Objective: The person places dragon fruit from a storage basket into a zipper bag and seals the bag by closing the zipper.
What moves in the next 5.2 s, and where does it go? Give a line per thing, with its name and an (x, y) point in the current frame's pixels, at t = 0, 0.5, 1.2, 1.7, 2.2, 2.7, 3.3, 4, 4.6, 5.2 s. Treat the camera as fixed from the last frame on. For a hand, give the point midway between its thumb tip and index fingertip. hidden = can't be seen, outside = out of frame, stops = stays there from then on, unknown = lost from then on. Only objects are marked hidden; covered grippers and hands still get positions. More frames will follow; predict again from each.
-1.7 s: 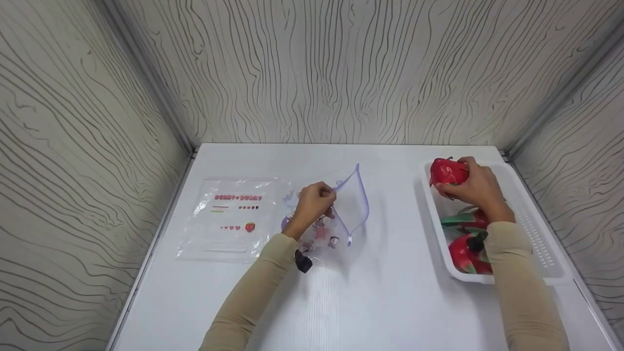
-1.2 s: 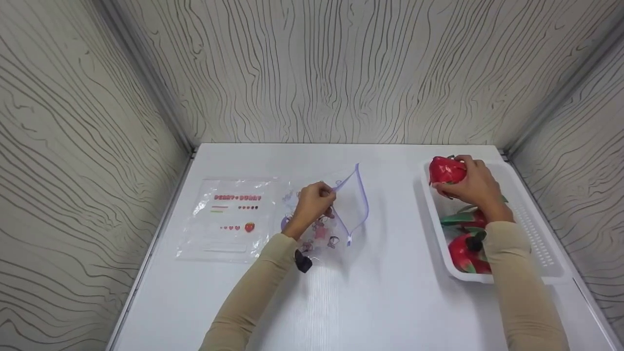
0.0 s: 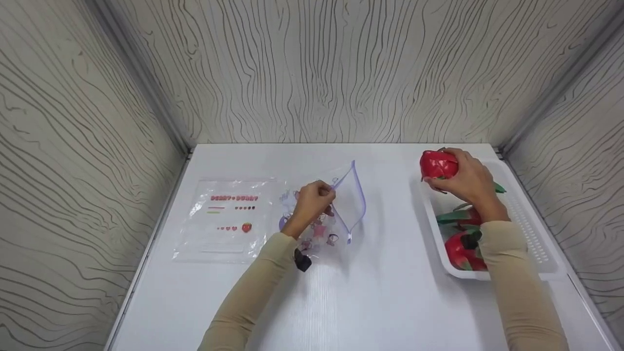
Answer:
red dragon fruit with green leaves: (446, 168) (440, 167) (431, 167) (424, 170) (416, 171) (408, 173) (398, 175) (385, 178) (377, 184) (373, 189)
right hand: (445, 174) (440, 173) (430, 176) (422, 178) (415, 179) (406, 180) (397, 183) (384, 187) (376, 193) (372, 198)

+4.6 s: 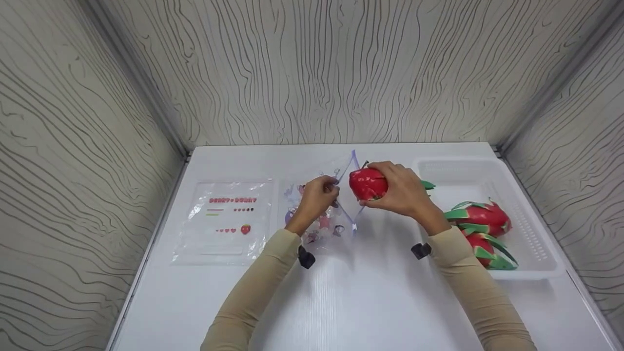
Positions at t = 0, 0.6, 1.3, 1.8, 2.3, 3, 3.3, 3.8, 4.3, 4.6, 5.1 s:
red dragon fruit with green leaves: (374, 184) (370, 189) (364, 195) (361, 200) (357, 203) (351, 210) stops
right hand: (373, 193) (370, 199) (364, 206) (360, 209) (355, 213) (355, 218) (356, 217) (356, 218) (359, 219) (364, 220) (375, 232)

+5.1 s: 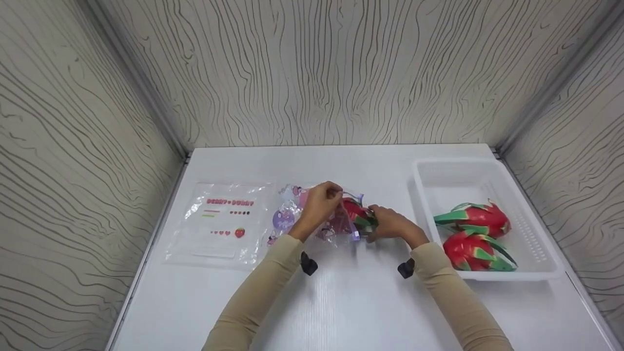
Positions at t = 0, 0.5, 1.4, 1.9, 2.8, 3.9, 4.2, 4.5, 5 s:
red dragon fruit with green leaves: (346, 214) (344, 215) (339, 213) (336, 211) (319, 205) (305, 205) (299, 206) (296, 207) (293, 211)
right hand: (374, 233) (375, 232) (371, 223) (370, 222) (359, 214) (347, 212) (350, 210) (343, 213) (341, 220)

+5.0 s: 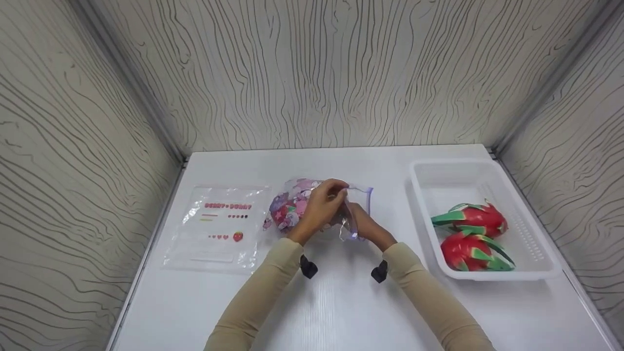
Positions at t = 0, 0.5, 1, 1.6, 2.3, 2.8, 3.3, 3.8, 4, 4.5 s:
left hand: (354, 197) (354, 198) (352, 197) (347, 195) (344, 194) stops
right hand: (339, 222) (342, 228) (351, 222) (362, 213) (386, 200) (403, 195) (421, 194) (439, 195) (446, 197) (458, 199)

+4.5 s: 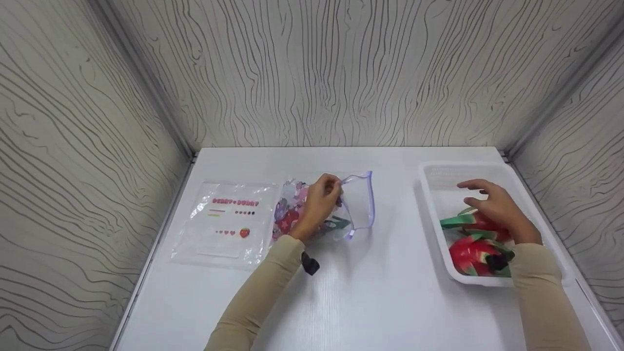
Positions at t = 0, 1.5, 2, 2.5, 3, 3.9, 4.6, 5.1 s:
red dragon fruit with green leaves: (488, 225) (488, 225) (486, 224) (486, 223) (486, 222) (483, 217) (481, 213) (480, 210)
right hand: (468, 202) (502, 220) (501, 227) (506, 227) (507, 229) (503, 228) (499, 226) (498, 223)

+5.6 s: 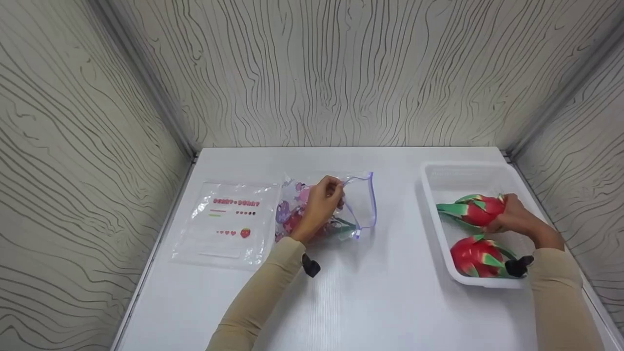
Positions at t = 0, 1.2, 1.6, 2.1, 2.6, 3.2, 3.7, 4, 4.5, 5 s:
red dragon fruit with green leaves: (481, 211) (475, 213) (476, 210) (479, 207) (482, 201) (479, 194) (481, 190) (476, 188) (466, 187) (457, 186)
right hand: (495, 224) (489, 222) (490, 218) (488, 216) (492, 211) (488, 204) (489, 200) (485, 198) (475, 196) (467, 196)

